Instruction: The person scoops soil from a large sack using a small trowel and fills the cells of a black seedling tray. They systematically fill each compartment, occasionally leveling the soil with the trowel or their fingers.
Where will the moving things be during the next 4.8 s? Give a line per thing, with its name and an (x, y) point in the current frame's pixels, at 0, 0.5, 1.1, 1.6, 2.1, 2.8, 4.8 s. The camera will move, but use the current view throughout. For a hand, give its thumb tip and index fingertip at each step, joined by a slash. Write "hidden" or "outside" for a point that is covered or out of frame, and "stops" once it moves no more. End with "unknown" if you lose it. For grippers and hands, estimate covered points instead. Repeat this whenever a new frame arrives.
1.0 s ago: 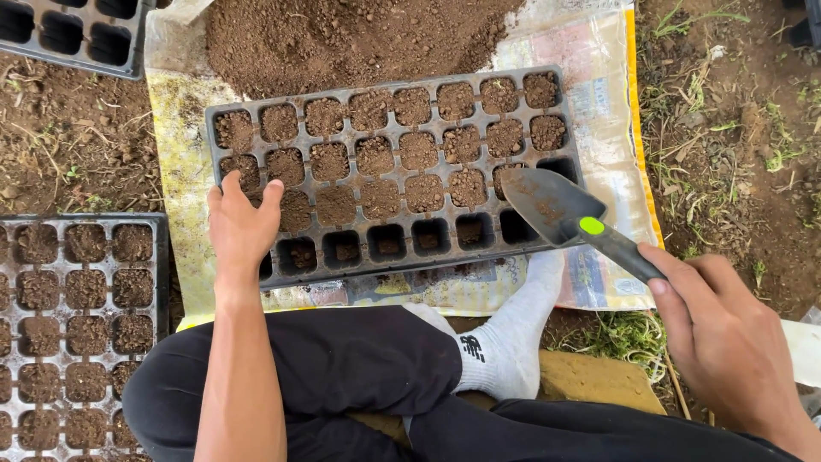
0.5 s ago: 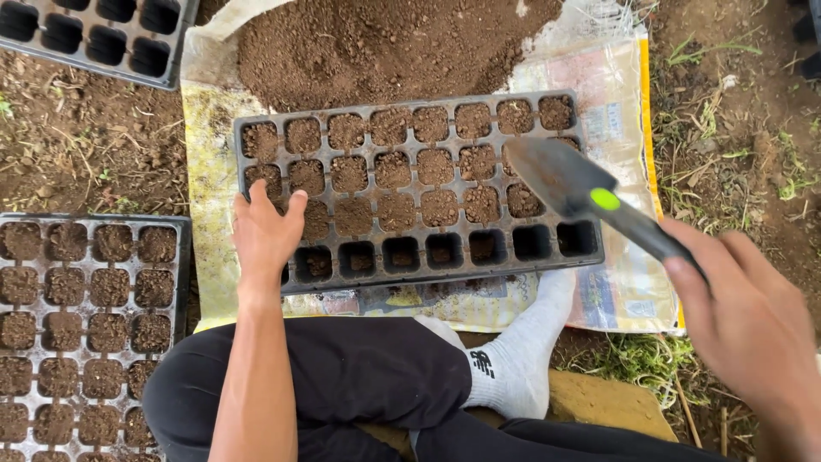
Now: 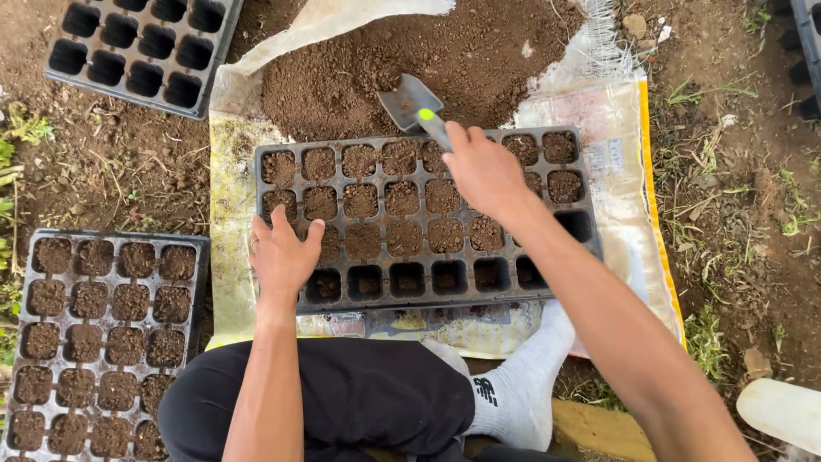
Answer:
dark garden trowel with green dot: (423, 112) (459, 118) (613, 242) (597, 285) (607, 290) (615, 297) (747, 193)
left hand: (317, 221)/(280, 210) (319, 221)/(279, 208) (319, 221)/(280, 207) (314, 220)/(277, 208) (309, 222)/(274, 208) (176, 281)/(128, 247) (247, 191)/(221, 173)
right hand: (447, 158)/(448, 135) (493, 180)/(494, 149) (668, 315)/(664, 272) (655, 357)/(651, 317) (674, 365)/(669, 318) (681, 371)/(676, 325) outside

